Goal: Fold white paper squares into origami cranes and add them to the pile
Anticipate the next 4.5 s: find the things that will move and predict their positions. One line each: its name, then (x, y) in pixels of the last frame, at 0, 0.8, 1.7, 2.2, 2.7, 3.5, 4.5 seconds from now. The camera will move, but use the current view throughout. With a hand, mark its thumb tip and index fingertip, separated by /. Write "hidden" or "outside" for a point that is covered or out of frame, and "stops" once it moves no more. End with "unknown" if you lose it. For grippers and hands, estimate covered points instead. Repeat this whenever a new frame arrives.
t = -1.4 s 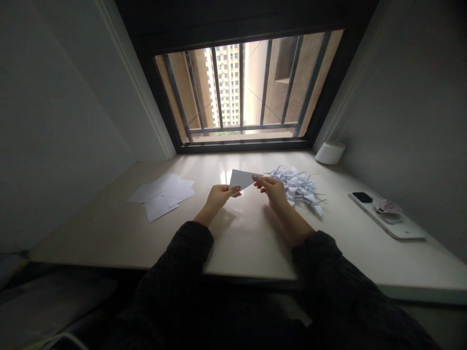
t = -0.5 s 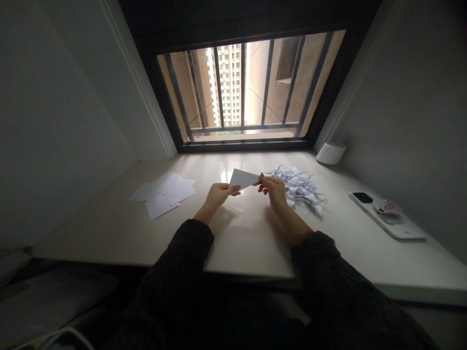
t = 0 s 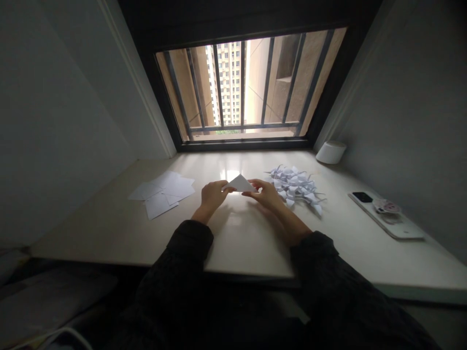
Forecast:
left hand: (233, 188)/(229, 192) (239, 185)/(239, 186) (217, 175)/(220, 182) (211, 178)/(216, 186) (202, 178)/(208, 182) (233, 180)/(232, 176) (222, 174)/(222, 175)
right hand: (243, 192)/(246, 186) (242, 187)/(243, 193) (237, 192)/(238, 198) (234, 194)/(235, 199) (237, 193)/(238, 199) (242, 188)/(245, 198) (248, 184)/(247, 184)

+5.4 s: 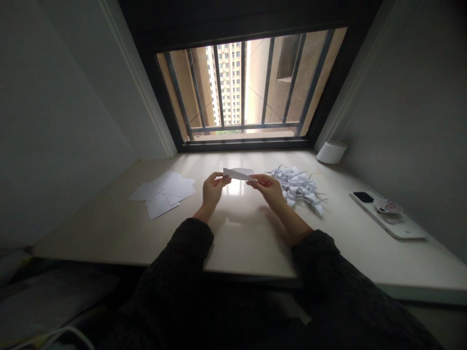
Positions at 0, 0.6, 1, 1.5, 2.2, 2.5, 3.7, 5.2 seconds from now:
left hand: (229, 176)/(226, 177) (232, 178)/(228, 179) (231, 178)/(228, 173) (231, 178)/(229, 179) (231, 178)/(230, 181) (232, 178)/(231, 182) (239, 183)/(234, 187) (229, 181)/(227, 183)
right hand: (249, 182)/(250, 178) (253, 178)/(258, 186) (253, 178)/(257, 178) (255, 178)/(259, 179) (255, 177)/(261, 179) (256, 177)/(262, 180) (247, 182)/(245, 184) (250, 184)/(249, 185)

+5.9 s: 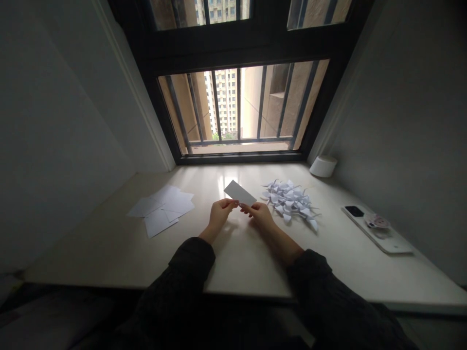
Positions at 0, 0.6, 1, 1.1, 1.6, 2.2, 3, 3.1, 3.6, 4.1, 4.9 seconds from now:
white paper square: (240, 193) (238, 196) (238, 198) (239, 198) (239, 199) (241, 206) (235, 196) (236, 196) (239, 201) (240, 200) (234, 192)
left hand: (237, 202)/(237, 204) (225, 193)/(226, 196) (222, 193)/(223, 199) (216, 191)/(218, 197) (228, 195)/(227, 193) (232, 198)/(231, 195) (238, 201)/(237, 197) (238, 201)/(236, 196) (237, 200)/(235, 194) (234, 201)/(235, 202) (224, 197)/(226, 198)
right hand: (241, 205)/(242, 210) (238, 208)/(240, 213) (239, 209)/(241, 214) (241, 208)/(242, 213) (241, 208)/(242, 211) (246, 202)/(243, 206) (242, 206)/(242, 206) (240, 207)/(241, 207) (242, 205)/(241, 204) (250, 198)/(249, 201) (252, 200)/(246, 196)

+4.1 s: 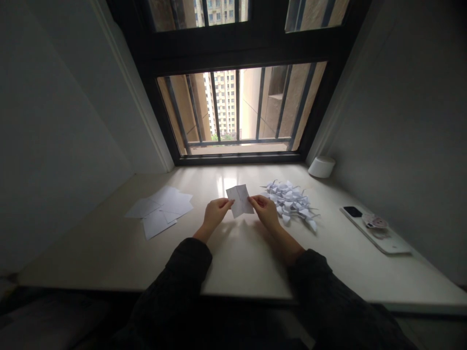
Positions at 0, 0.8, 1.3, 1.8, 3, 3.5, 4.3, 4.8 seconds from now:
white paper square: (239, 200) (233, 193) (238, 196) (238, 193) (241, 194) (241, 194) (242, 193) (246, 194)
left hand: (234, 201)/(235, 203) (224, 198)/(225, 199) (226, 197)/(223, 190) (229, 198)/(229, 199) (232, 197)/(231, 198) (233, 197)/(232, 198) (235, 200)/(232, 202) (238, 202)/(236, 203)
right hand: (249, 199)/(249, 202) (252, 201)/(245, 197) (248, 201)/(247, 202) (248, 199)/(248, 202) (252, 197)/(254, 195) (253, 196)/(255, 196) (252, 196)/(252, 194) (241, 204)/(241, 206)

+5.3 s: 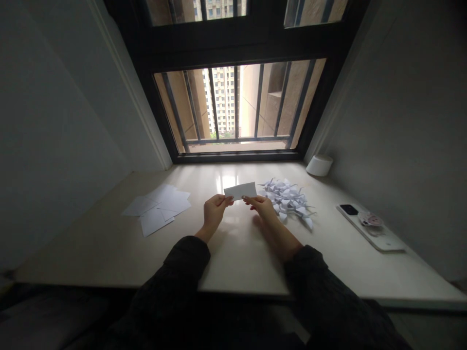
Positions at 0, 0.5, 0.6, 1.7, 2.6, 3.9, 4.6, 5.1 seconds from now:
white paper square: (240, 191) (236, 191) (235, 192) (235, 192) (234, 194) (234, 200) (234, 201) (234, 196)
left hand: (233, 198)/(231, 200) (228, 195)/(226, 195) (228, 195)/(226, 195) (233, 200)/(234, 201) (221, 194)/(218, 202) (229, 196)/(229, 195) (228, 195)/(232, 200) (220, 191)/(221, 195)
right hand: (244, 198)/(244, 200) (246, 196)/(242, 200) (246, 196)/(241, 201) (237, 203)/(238, 208) (235, 205)/(236, 210) (237, 206)/(237, 208) (236, 210)/(240, 205) (245, 197)/(247, 203)

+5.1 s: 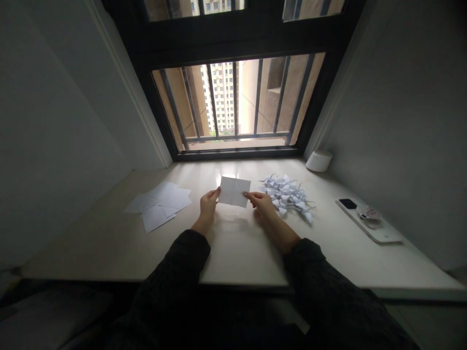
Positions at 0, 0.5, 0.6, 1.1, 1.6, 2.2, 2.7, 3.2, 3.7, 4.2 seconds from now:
left hand: (220, 187)/(222, 192) (220, 186)/(224, 187) (225, 189)/(227, 190) (225, 191)/(223, 191) (229, 193)/(230, 195) (230, 193)/(230, 194) (231, 195)/(233, 194) (235, 200)/(226, 185) (232, 196)/(231, 195) (238, 200)/(235, 194)
right hand: (245, 193)/(247, 199) (247, 191)/(251, 203) (246, 192)/(249, 202) (246, 190)/(248, 186) (245, 195)/(247, 188) (241, 197)/(244, 190) (243, 195)/(244, 189) (244, 195)/(246, 189) (242, 196)/(244, 190) (240, 198)/(242, 191)

